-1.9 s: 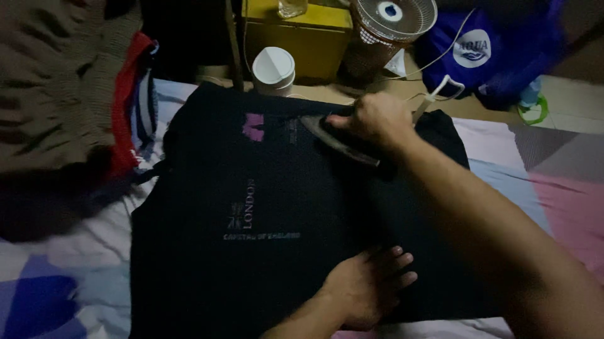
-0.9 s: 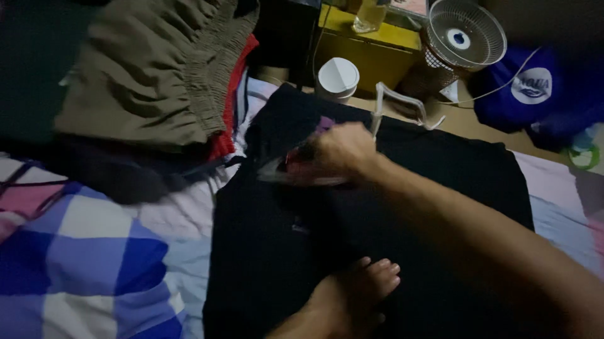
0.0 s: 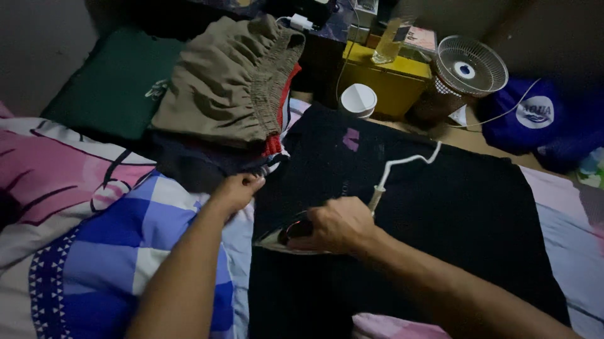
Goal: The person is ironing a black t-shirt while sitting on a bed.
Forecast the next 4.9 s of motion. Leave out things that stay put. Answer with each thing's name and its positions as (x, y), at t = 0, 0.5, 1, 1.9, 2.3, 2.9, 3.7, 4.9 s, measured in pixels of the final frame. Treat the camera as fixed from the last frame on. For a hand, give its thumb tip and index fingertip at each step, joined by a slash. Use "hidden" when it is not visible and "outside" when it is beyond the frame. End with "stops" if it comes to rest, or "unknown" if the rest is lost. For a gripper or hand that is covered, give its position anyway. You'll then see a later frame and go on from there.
black clothes iron: (302, 234) (298, 217) (311, 215) (306, 243) (337, 284) (324, 271) (306, 274) (303, 280)
left hand: (262, 181)/(255, 186) (259, 176)/(252, 179) (260, 177)/(253, 180) (255, 177)/(242, 176) (246, 181)/(238, 180) (255, 197)/(246, 200) (251, 197)/(246, 201) (252, 186)/(248, 193)
right hand: (293, 224)/(327, 217) (274, 224)/(311, 220) (281, 222)/(315, 218) (278, 241)/(312, 240) (321, 292)/(352, 283) (307, 279)/(339, 272) (286, 271)/(320, 267) (287, 273)/(325, 274)

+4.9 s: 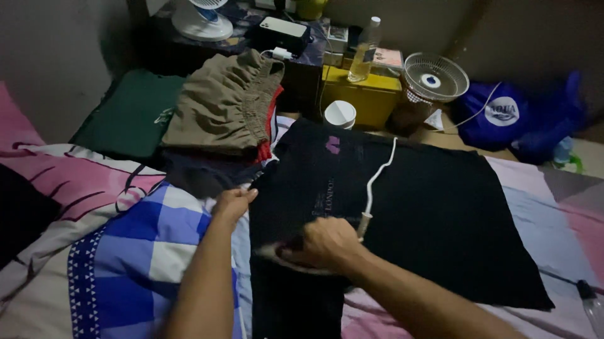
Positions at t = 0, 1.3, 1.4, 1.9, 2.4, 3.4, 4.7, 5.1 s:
black clothes iron: (302, 252) (298, 283) (298, 261) (295, 262) (297, 264) (291, 299) (293, 273) (286, 292)
left hand: (257, 193)/(254, 200) (278, 186)/(277, 192) (279, 189)/(277, 194) (276, 209)/(275, 200) stops
right hand: (288, 246)/(321, 248) (279, 278)/(308, 277) (278, 264)/(305, 264) (275, 266)/(299, 265) (278, 275)/(303, 268) (274, 303)/(296, 295) (279, 283)/(301, 276) (276, 294)/(296, 293)

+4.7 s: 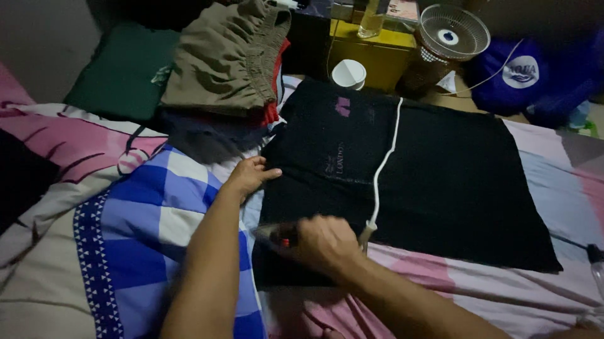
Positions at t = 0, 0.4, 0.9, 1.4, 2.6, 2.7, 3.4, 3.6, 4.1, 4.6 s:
black clothes iron: (300, 240) (293, 258) (421, 208) (384, 215) (550, 224) (575, 223) (547, 184) (542, 168) (529, 140) (469, 146)
left hand: (278, 172)/(274, 165) (279, 171)/(275, 164) (275, 186)/(261, 191) (249, 209)/(242, 217) (239, 220)/(230, 216) (237, 217)/(225, 218) (385, 202)/(381, 174) stops
right hand: (286, 251)/(308, 243) (283, 261)/(302, 259) (387, 205)/(415, 203) (348, 214)/(359, 203) (497, 204)/(523, 217) (529, 197)/(557, 217) (509, 174)/(529, 191) (514, 157)/(533, 181) (495, 126)/(520, 139) (427, 150)/(447, 158)

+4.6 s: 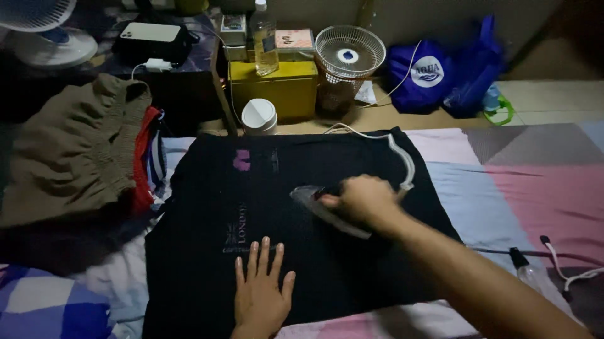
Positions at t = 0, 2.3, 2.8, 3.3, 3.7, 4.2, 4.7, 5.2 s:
black t-shirt with London print: (297, 231) (297, 231) (301, 217) (307, 214) (331, 100) (319, 183) outside (294, 204)
black clothes iron: (340, 210) (498, 178) (501, 184) stops
right hand: (323, 204)/(351, 203) (486, 195)/(511, 191) (436, 232)/(476, 233) (495, 199)/(482, 196) outside (548, 75)/(550, 54) outside (528, 254)/(510, 238)

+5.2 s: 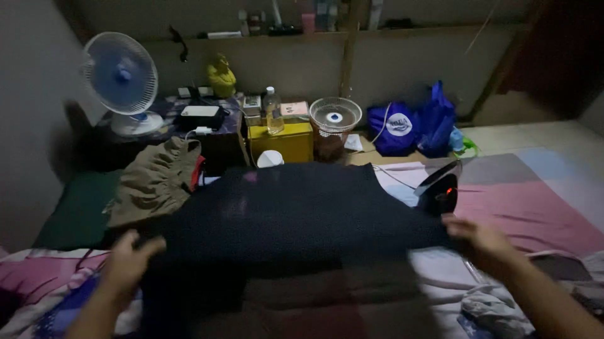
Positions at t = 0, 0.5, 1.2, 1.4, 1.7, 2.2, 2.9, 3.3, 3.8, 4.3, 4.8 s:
black t-shirt with London print: (297, 215) (303, 263) (313, 262) stops
small clear spray bottle: (474, 270) (474, 270) (474, 270) (474, 270) (474, 270) (474, 270) (474, 270) (445, 237) (401, 253) (414, 257) (432, 267)
left hand: (159, 235)/(142, 229) (156, 321)/(149, 312) (285, 220)/(282, 206) (288, 188)/(287, 180) (287, 182)/(286, 178) (304, 192)/(297, 185) (286, 252)/(274, 225) (293, 278)/(277, 242) (294, 285)/(276, 247) (292, 288)/(270, 262) (293, 287)/(270, 260)
right hand: (454, 225)/(446, 218) (471, 314)/(471, 314) (375, 188)/(379, 184) (378, 178)/(375, 167) (384, 174)/(385, 175) (363, 195)/(374, 184) (459, 243)/(475, 234) (440, 240)/(444, 229) (404, 231)/(390, 235) (408, 228)/(409, 253) (427, 236)/(427, 261)

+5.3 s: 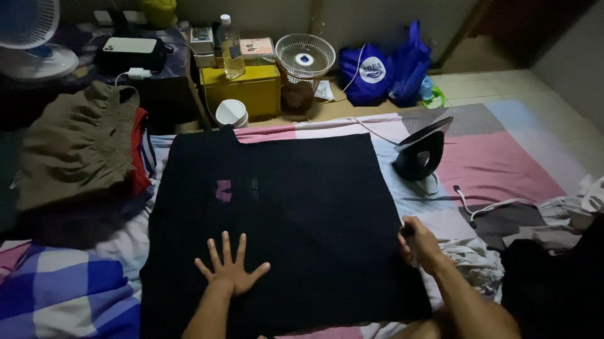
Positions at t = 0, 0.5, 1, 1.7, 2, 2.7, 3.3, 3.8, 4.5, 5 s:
small clear spray bottle: (410, 245) (409, 222) (400, 205) (382, 166) (366, 163) (364, 204) (372, 205) (371, 211) (362, 173) (325, 161)
right hand: (404, 217)/(405, 244) (407, 195)/(403, 218) (403, 180)/(397, 203) (384, 143)/(380, 164) (367, 140)/(365, 162) (369, 176)/(359, 199) (375, 180)/(364, 203) (374, 183)/(375, 209) (363, 148)/(360, 166) (324, 138)/(325, 151)

